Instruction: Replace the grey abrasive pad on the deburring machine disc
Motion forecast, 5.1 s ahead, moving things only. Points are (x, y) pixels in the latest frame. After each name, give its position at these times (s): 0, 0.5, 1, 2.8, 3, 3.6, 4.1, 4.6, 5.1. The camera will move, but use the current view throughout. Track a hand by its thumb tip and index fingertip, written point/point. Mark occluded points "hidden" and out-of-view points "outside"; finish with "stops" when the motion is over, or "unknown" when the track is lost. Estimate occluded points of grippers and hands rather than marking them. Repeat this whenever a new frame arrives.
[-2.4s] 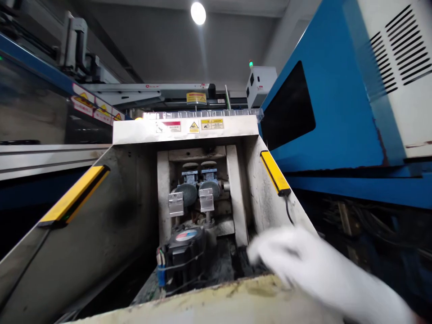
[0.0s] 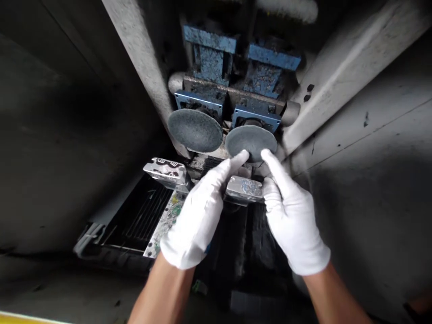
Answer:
grey round abrasive pad: (251, 143) (251, 142) (251, 141) (250, 139) (250, 139) (254, 137) (252, 140) (246, 143) (241, 140)
left hand: (228, 174)/(243, 154) (219, 171)/(235, 156) (224, 175)/(234, 150) (237, 169)/(251, 153) (236, 168)/(251, 151) (236, 170)/(250, 149) (241, 180)/(250, 151) (237, 134)/(251, 143) (254, 104)/(248, 146)
right hand: (269, 183)/(264, 153) (266, 182)/(254, 153) (262, 176)/(252, 153) unknown

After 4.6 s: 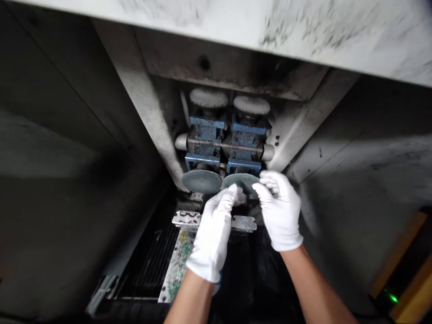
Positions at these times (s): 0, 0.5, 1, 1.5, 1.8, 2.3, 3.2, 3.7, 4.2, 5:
grey round abrasive pad: (242, 184) (240, 181) (239, 191) (235, 195) (233, 198) (234, 201) stops
small grey abrasive patch: hidden hidden (245, 183) (245, 183) (245, 183) (245, 185) (244, 186) (245, 190) stops
left hand: (236, 189)/(246, 190) (244, 167)/(244, 192) (238, 189)/(242, 192) (240, 196)/(245, 192) (238, 201)/(243, 195) (239, 202)/(241, 206) (239, 205)/(241, 201) unknown
right hand: (258, 186)/(260, 179) (256, 188)/(252, 186) (257, 198)/(250, 200) (257, 208)/(245, 208) (253, 212)/(247, 212) (250, 190)/(248, 182) (251, 188)/(249, 188) (250, 201)/(249, 203) (248, 197)/(257, 193) (251, 198)/(253, 196)

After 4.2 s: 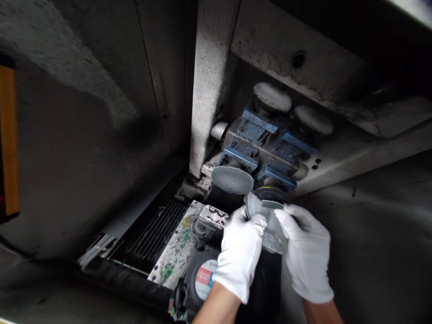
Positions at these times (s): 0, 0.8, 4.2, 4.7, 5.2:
grey round abrasive pad: (259, 212) (259, 212) hidden hidden (273, 209)
right hand: (278, 212)/(285, 210) (279, 213)/(280, 212) (273, 203)/(273, 204) (276, 205)/(274, 208) (309, 227)/(303, 226)

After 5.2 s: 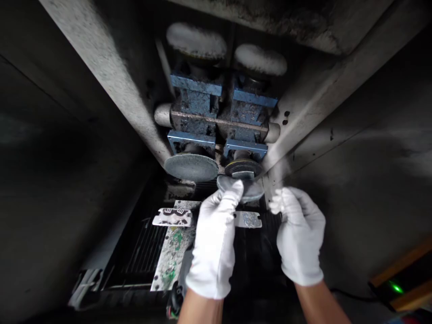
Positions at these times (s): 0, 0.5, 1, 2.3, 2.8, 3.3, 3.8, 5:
grey round abrasive pad: (241, 187) (243, 172) (243, 171) (244, 171) (237, 178) stops
left hand: (244, 181)/(245, 181) (246, 175)/(250, 176) (242, 176)/(248, 183) (252, 165)/(240, 166) unknown
right hand: (286, 191)/(281, 192) (254, 180)/(248, 184) (274, 174)/(266, 181) (274, 183)/(259, 179) (266, 186)/(241, 185) unknown

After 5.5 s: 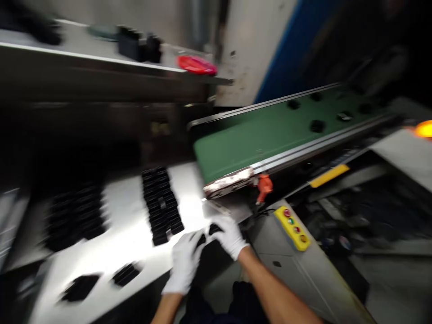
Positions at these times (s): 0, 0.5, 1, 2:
black plastic molded part: (201, 240) (327, 215) (368, 205) hidden
black plastic molded part: (215, 229) (381, 248) (381, 225) hidden
left hand: (202, 245)/(205, 234) (335, 216)/(330, 211) (372, 209)/(376, 205) (373, 210)/(366, 210)
right hand: (213, 235)/(209, 226) (383, 243)/(382, 237) (386, 226)/(393, 218) (357, 188)/(352, 198)

